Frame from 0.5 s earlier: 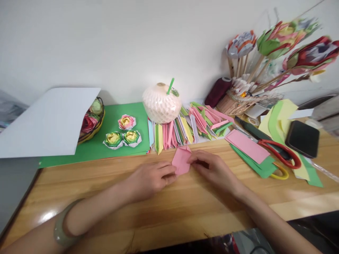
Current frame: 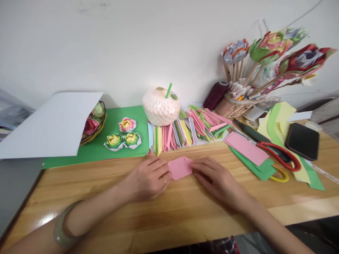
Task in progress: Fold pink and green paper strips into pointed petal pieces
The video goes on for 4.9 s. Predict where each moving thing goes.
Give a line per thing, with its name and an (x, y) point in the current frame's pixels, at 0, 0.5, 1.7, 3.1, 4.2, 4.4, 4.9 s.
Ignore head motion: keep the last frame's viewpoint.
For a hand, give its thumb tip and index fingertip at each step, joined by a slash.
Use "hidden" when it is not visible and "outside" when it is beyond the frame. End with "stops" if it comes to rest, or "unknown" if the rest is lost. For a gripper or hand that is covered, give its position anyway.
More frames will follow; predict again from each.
pink paper strip with folded corners: (180, 168) (179, 165) (179, 162) (179, 162) (178, 163) (179, 169) (171, 175)
left hand: (170, 177)/(168, 177) (170, 171)/(169, 173) (169, 164)/(168, 171) (176, 169)/(175, 169) (161, 170)/(167, 171) (165, 169)/(167, 165) (168, 167)/(172, 166)
right hand: (196, 171)/(187, 166) (192, 172)/(189, 172) (190, 162)/(191, 166) (193, 175)/(183, 170) (204, 177)/(191, 172) (196, 193)/(184, 191) (188, 173)/(176, 164)

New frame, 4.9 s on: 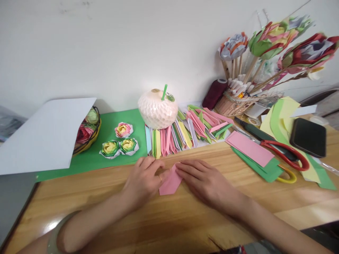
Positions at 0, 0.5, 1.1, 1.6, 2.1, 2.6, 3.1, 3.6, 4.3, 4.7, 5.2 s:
pink paper strip with folded corners: (172, 181) (180, 170) (180, 169) (179, 169) (178, 167) (177, 166) (178, 166) (178, 166) (174, 168) stops
left hand: (168, 174)/(172, 172) (168, 174)/(171, 173) (169, 172)/(170, 176) (170, 172)/(170, 175) (167, 171)/(167, 176) (169, 169)/(167, 173) (166, 169)/(168, 170) (170, 169)/(173, 170) (161, 175)/(172, 171) stops
right hand: (189, 179)/(177, 170) (194, 176)/(186, 167) (193, 172)/(191, 172) (190, 172)/(190, 171) (189, 167)/(189, 169) (187, 163)/(190, 168) (187, 162)/(190, 167) (187, 162)/(190, 166) (181, 187)/(172, 168) (178, 194)/(169, 172) (179, 194)/(171, 170)

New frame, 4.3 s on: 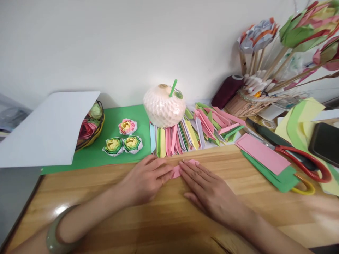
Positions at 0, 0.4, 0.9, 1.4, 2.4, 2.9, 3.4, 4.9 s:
pink paper strip with folded corners: (179, 170) (178, 170) (176, 170) (178, 169) (181, 170) (184, 169) (180, 170) (182, 177)
left hand: (165, 177)/(177, 173) (166, 177)/(175, 176) (165, 179)/(175, 181) (169, 177)/(177, 176) (168, 180)/(178, 176) (169, 184)/(179, 176) (168, 188)/(176, 179) (169, 175)/(169, 176)
right hand: (186, 191)/(177, 170) (182, 197)/(173, 173) (182, 197)/(176, 172) (181, 200)/(174, 173) (196, 190)/(188, 165) (199, 188)/(191, 164) (196, 191)/(188, 166) (191, 174)/(194, 177)

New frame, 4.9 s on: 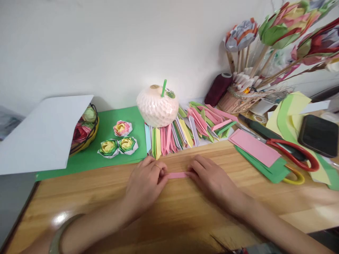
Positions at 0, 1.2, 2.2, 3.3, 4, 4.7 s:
pink paper strip with folded corners: (177, 175) (178, 188) (186, 190) (192, 196) hidden hidden
stack of pink paper strips: (254, 147) (254, 147) (254, 147) (254, 147) (254, 147) (249, 139)
left hand: (165, 173)/(165, 174) (177, 188)/(177, 193) (176, 189)/(175, 195) (178, 197)/(175, 200) (167, 177)/(172, 178) (169, 182)/(175, 184)
right hand: (187, 171)/(190, 174) (189, 191)/(177, 194) (207, 187)/(199, 192) (212, 196)/(205, 200) (247, 127)/(239, 123) (265, 148)/(261, 148)

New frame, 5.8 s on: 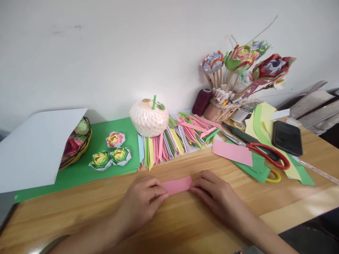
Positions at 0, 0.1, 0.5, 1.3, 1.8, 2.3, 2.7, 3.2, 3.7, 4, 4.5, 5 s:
rectangular pink paper strip: (176, 186) (177, 186) (173, 185) (172, 184) (174, 183) (174, 181) (174, 182) (173, 182) (185, 172) (183, 173) (183, 172) (184, 178)
left hand: (166, 191)/(169, 196) (165, 189)/(169, 194) (159, 185)/(160, 184) (159, 183)/(157, 188) (168, 187)/(175, 183) (166, 189)/(174, 182) (167, 191)/(175, 182) (160, 194)/(165, 191) (160, 195)/(168, 189) (159, 190)/(171, 182) (152, 189)/(169, 182) (153, 189)/(169, 181)
right hand: (194, 186)/(193, 192) (192, 183)/(193, 189) (188, 178)/(193, 186) (186, 175)/(193, 185) (191, 175)/(196, 184) (187, 201)/(181, 187) (190, 198)/(184, 183) (190, 193)/(183, 182) (201, 184)/(196, 172) (190, 188)/(185, 175) (215, 179)/(210, 168) (201, 179)/(197, 178)

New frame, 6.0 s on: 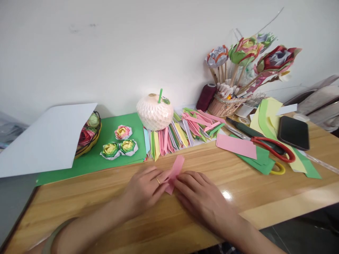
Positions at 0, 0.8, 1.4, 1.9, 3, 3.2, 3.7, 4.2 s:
rectangular pink paper strip: (174, 174) (185, 171) (184, 170) (183, 169) (180, 173) (182, 181) (187, 185) (189, 190)
left hand: (168, 182)/(173, 170) (170, 185)/(176, 182) (173, 186)/(174, 185) (172, 190)/(178, 183) (170, 183)/(173, 176) (170, 182)/(173, 176) (166, 185)/(174, 177) (167, 182)/(174, 177)
right hand: (177, 192)/(171, 185) (186, 187)/(182, 183) (185, 181)/(185, 187) (184, 179)/(184, 185) (177, 195)/(173, 182) (185, 179)/(179, 178) (182, 165)/(184, 170) (182, 167)/(183, 170)

